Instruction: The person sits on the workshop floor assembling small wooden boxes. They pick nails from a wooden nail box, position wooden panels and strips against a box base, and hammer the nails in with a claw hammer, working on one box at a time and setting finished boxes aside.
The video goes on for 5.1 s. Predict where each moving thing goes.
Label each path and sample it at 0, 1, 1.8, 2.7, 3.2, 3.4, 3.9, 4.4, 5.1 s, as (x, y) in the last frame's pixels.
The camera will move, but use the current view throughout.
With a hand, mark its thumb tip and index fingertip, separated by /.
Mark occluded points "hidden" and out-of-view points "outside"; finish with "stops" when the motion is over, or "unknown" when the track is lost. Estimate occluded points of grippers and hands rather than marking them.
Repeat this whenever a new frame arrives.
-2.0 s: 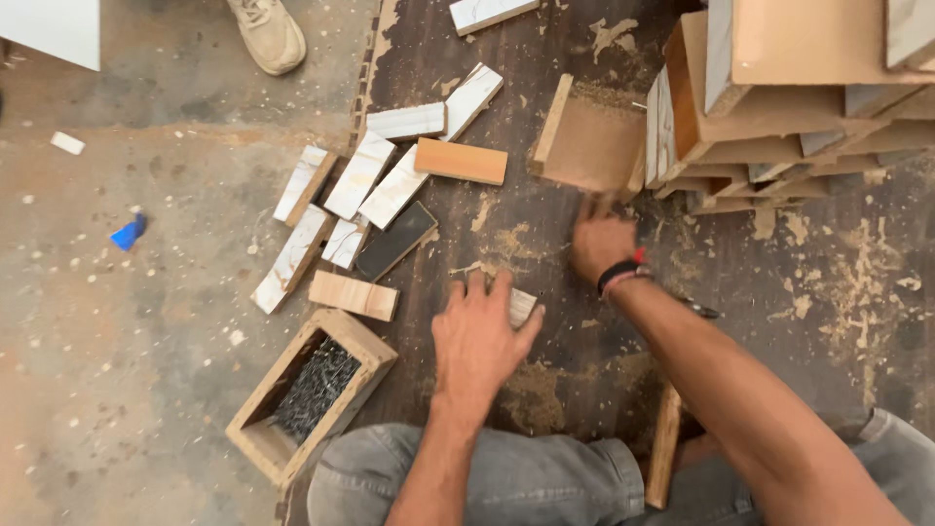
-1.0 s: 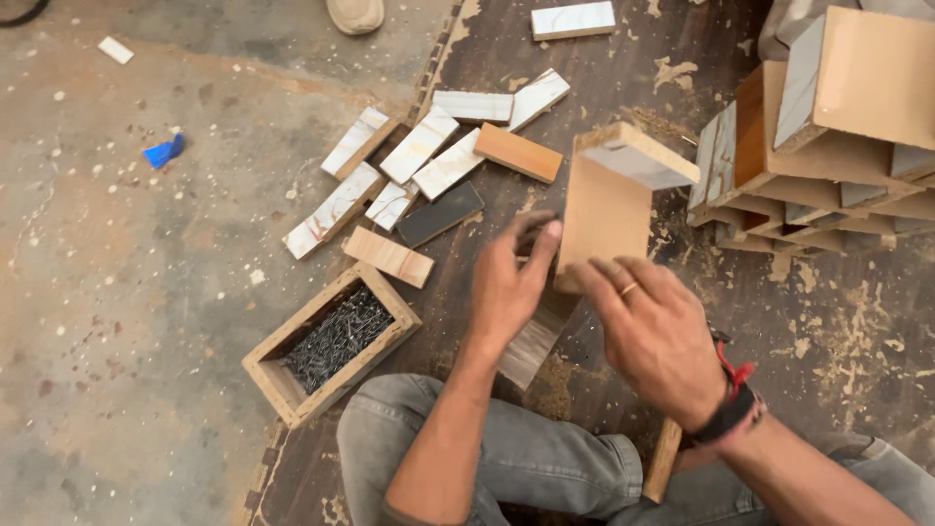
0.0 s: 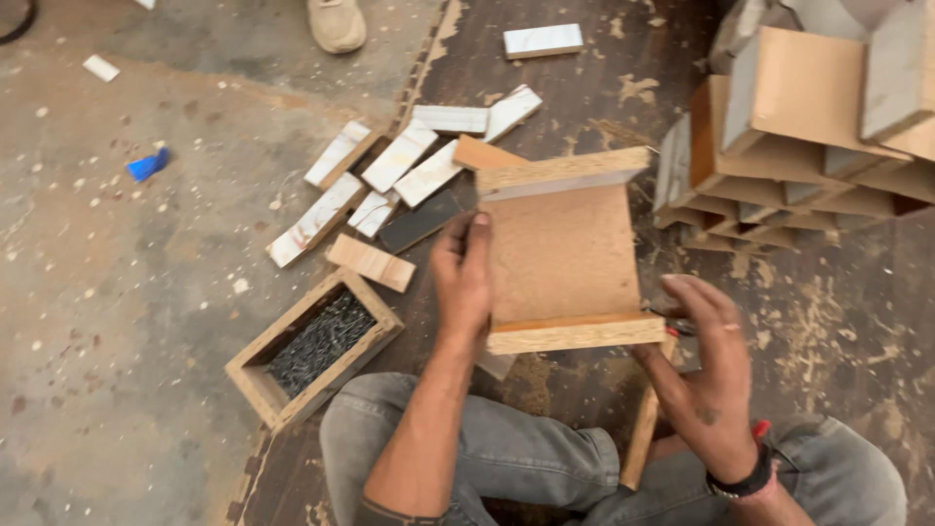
small U-shaped box base with two sides: (564, 256) (570, 276) (591, 252) (542, 231) (599, 224) stops
wooden box with three sides: (497, 362) (497, 362) (497, 362) hidden hidden hidden hidden hidden (532, 328)
large U-shaped box base with marble sides: (903, 80) (903, 80) (903, 80) outside (749, 230) (717, 237) (718, 234) (930, 96) (899, 147)
left hand: (481, 221)/(490, 215) (547, 260)/(560, 259) (547, 264)/(542, 244) (565, 274)/(559, 258) (589, 274)/(609, 265) (598, 285)/(609, 275) (601, 290)/(609, 271) (589, 294)/(568, 247) (539, 326)/(528, 260)
right hand: (636, 346)/(669, 285) (614, 390)/(656, 321) (685, 283)/(658, 274) (931, 155)/outside (770, 330)/(785, 314) (756, 335)/(767, 319) (758, 330)/(770, 312) (884, 219)/(909, 211) (619, 301)/(621, 267)

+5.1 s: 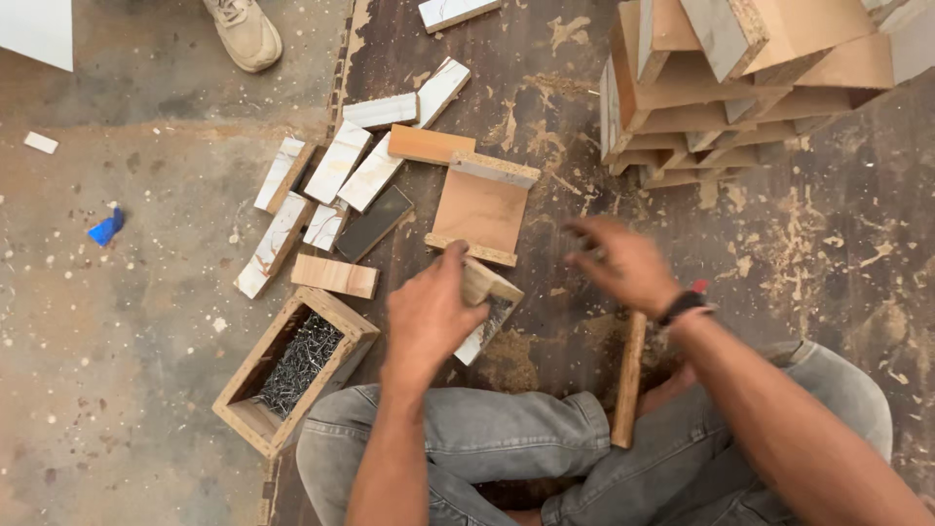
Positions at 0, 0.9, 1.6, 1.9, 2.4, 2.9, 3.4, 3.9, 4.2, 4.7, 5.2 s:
wooden box with three sides: (486, 307) (511, 296) (543, 340) (543, 357) (552, 379) (534, 329) (540, 350) (520, 300) (523, 290) (521, 271) (531, 279)
claw hammer with wooden handle: (631, 362) (631, 362) (631, 362) (631, 362) (631, 362) (631, 362) (631, 362) (633, 357) (633, 354) (638, 321) (608, 316)
left hand: (483, 306)/(459, 242) (489, 338)/(490, 250) (513, 306)/(500, 248) (517, 311)/(497, 255) (495, 300)/(496, 275) (512, 325)/(501, 242) (494, 299)/(484, 250) (515, 337)/(525, 258) (509, 327)/(518, 251) (519, 304)/(511, 241) (524, 314)/(521, 252)
right hand: (569, 260)/(567, 225) (560, 308)/(543, 253) (568, 329)/(561, 267) (572, 315)/(560, 284) (591, 301)/(591, 301) (585, 292)/(567, 276) (598, 282)/(602, 290) (610, 311)/(652, 290) (625, 314)/(642, 304) (644, 325)/(634, 295) (611, 316)/(615, 273)

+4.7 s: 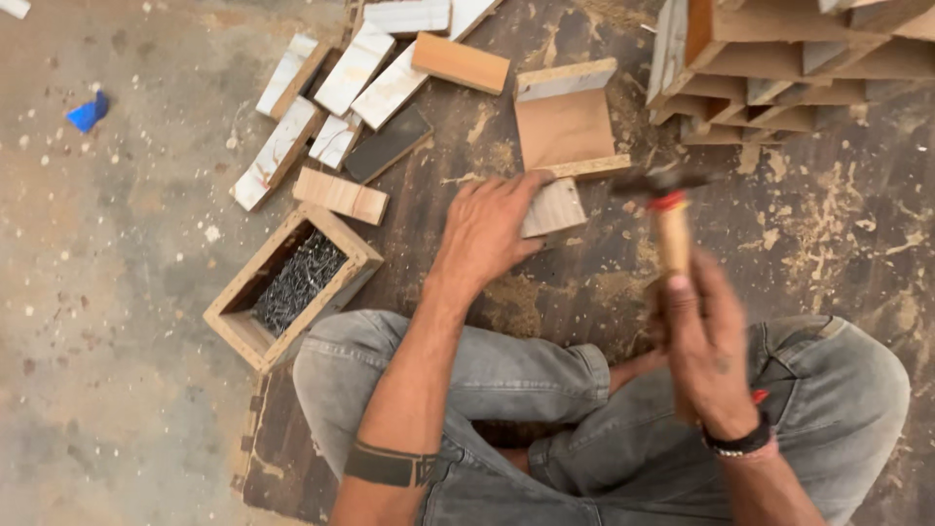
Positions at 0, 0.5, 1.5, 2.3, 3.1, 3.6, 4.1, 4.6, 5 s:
wooden box with three sides: (548, 209) (556, 219) (573, 230) (550, 182) (502, 144) stops
claw hammer with wooden handle: (676, 270) (648, 261) (618, 271) (624, 258) (632, 264) (627, 262) (637, 209) (592, 228) (589, 223)
left hand: (540, 243)/(545, 173) (544, 254)/(553, 187) (548, 257)/(540, 167) (496, 221)/(528, 187) (520, 233)/(514, 221) (540, 185)/(542, 180) (547, 172)/(547, 162) stops
right hand: (677, 277)/(668, 246) (646, 263)/(656, 219) (633, 283)/(650, 216) (619, 253)/(621, 250) (611, 272)/(609, 270) (601, 288)/(606, 285) (602, 282)/(632, 267) (592, 286)/(612, 265) (594, 284)/(614, 257)

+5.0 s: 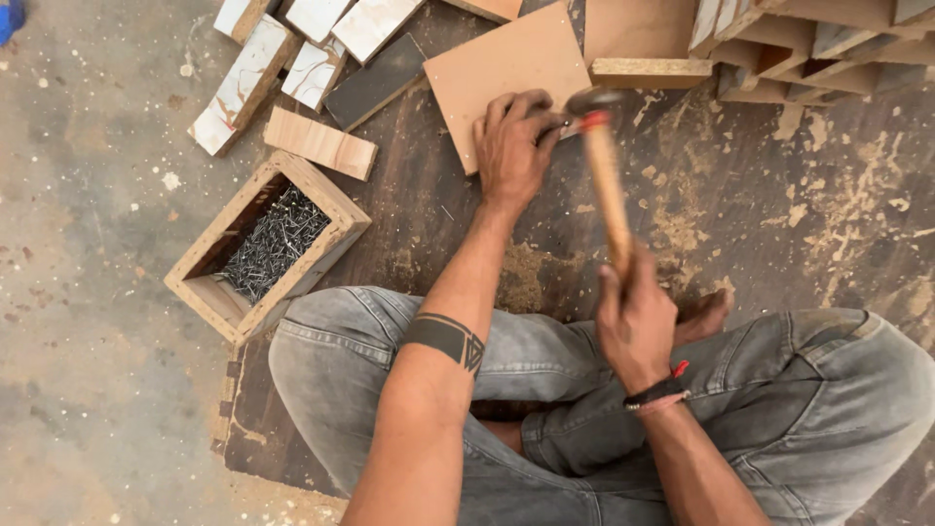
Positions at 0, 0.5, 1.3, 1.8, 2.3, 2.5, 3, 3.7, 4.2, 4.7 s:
wooden box with three sides: (507, 85) (509, 87) (516, 94) (516, 94) (512, 91) (514, 90) (514, 94) (517, 96) (516, 87) (528, 103)
claw hammer with wooden handle: (609, 194) (618, 185) (627, 186) (628, 187) (603, 198) (586, 201) (577, 205) (568, 204) (616, 208) (639, 237)
left hand: (559, 133)/(564, 121) (530, 135)/(539, 77) (498, 218)/(501, 211) (533, 175)/(532, 163) (522, 148)/(523, 139) (518, 149)/(519, 138) (518, 152)/(518, 141) (479, 149)/(484, 109) (481, 136)/(482, 103) (483, 95)/(455, 69)
right hand: (610, 264)/(634, 234) (612, 255)/(628, 232) (609, 255)/(618, 235) (610, 262)/(611, 240) (593, 269)/(593, 249) (582, 277)/(591, 251) (588, 285)/(612, 249) (583, 280)/(595, 252) (607, 265)/(612, 253) (603, 263)/(615, 258)

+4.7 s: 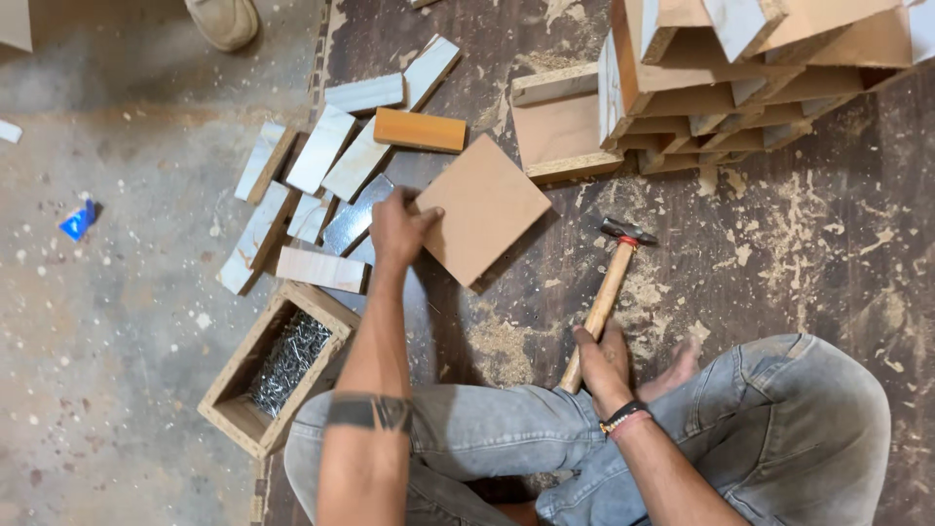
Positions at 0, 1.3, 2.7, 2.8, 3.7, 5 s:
small U-shaped box base with two sides: (562, 126) (562, 126) (562, 126) (562, 126) (562, 126) (503, 226)
wooden box with three sides: (481, 209) outside hidden hidden (897, 398) (897, 398)
light wood-grain strip: (321, 270) (321, 270) (321, 270) (321, 270) (503, 217) (523, 247)
left hand: (442, 210)/(419, 194) (534, 317)/(530, 300) (453, 232)/(467, 207) (428, 219)/(438, 195) (514, 216)/(503, 186) (484, 264)/(489, 249)
right hand: (578, 328)/(591, 322) outside (602, 351)/(591, 314) (601, 361)/(590, 322) (577, 329)/(569, 302) (570, 251)/(569, 201)

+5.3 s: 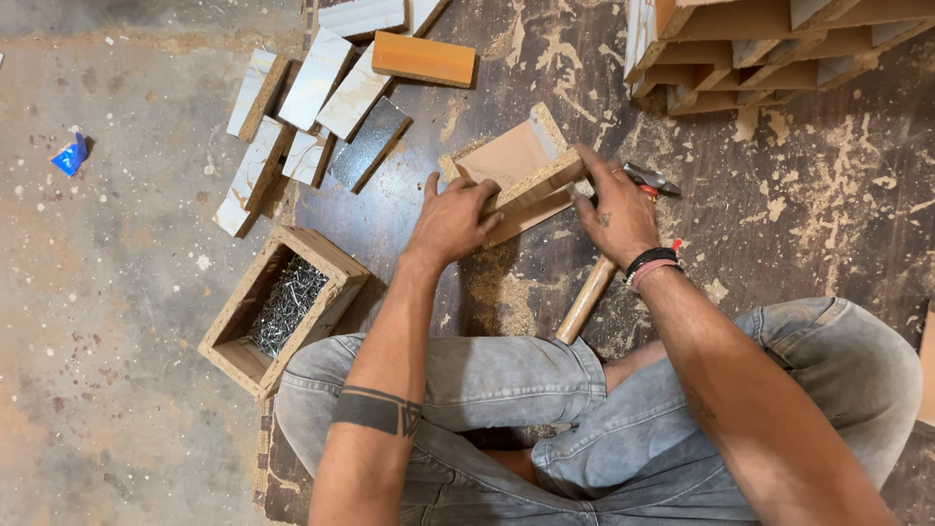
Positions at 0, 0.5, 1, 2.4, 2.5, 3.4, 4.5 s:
small U-shaped box base with two sides: (508, 168) (524, 188) (521, 174) (512, 163) (511, 163) (518, 174) (530, 165)
light wood-grain strip: (529, 193) (514, 123) (439, 124) (548, 194) (546, 198) (439, 202) (461, 190)
left hand: (498, 217)/(495, 193) (481, 147)/(466, 129) (418, 134)/(408, 112) (518, 236)/(514, 206) (510, 239)/(512, 210) (460, 226)/(433, 223) (490, 224)/(474, 224)
right hand: (577, 196)/(584, 143) (577, 183)/(599, 127) (576, 198)/(587, 164) (581, 205)/(594, 175) (581, 205)/(594, 171) (576, 205)/(588, 174) (584, 195)/(598, 166)

